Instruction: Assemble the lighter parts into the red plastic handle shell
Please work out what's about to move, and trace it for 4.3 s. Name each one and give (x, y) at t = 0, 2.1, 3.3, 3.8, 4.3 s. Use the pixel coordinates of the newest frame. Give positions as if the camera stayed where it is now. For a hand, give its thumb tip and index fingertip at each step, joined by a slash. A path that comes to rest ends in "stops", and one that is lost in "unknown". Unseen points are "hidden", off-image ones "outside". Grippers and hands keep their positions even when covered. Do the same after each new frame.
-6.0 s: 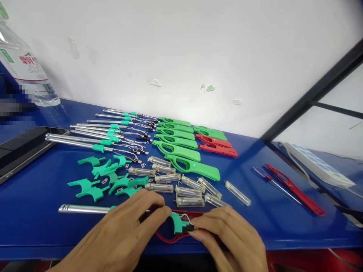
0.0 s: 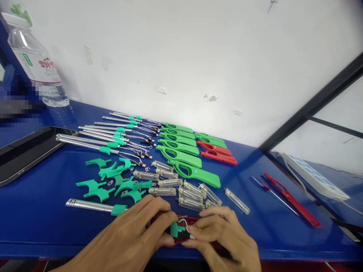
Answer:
metal lighter barrel with green collar: hidden hidden (96, 208) (86, 205) (87, 205)
right hand: (184, 229)/(190, 242) (194, 228)/(190, 236) (197, 228)/(188, 236) unknown

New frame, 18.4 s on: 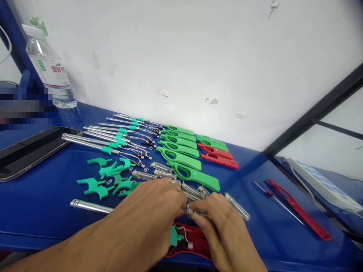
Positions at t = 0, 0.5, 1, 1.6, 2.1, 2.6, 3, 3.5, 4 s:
red plastic handle shell: (194, 241) (194, 241) (194, 241) (194, 241) (194, 241) (194, 239) (187, 233) stops
metal lighter barrel with green collar: hidden hidden (94, 204) (94, 204) (83, 200) (97, 204) (80, 210) stops
green plastic trigger: (175, 237) (175, 237) (175, 237) (175, 237) (175, 237) (175, 234) (165, 228) stops
clear fuel tank: (199, 213) (197, 210) (198, 211) (198, 211) (202, 213) (198, 216) (194, 218) stops
right hand: (196, 211)/(185, 217) (194, 208)/(184, 213) (196, 210)/(187, 216) (197, 209)/(187, 216) (198, 204)/(193, 216) (198, 205)/(195, 225) (186, 212)/(185, 215) (181, 219)/(179, 217) (186, 218)/(176, 212)

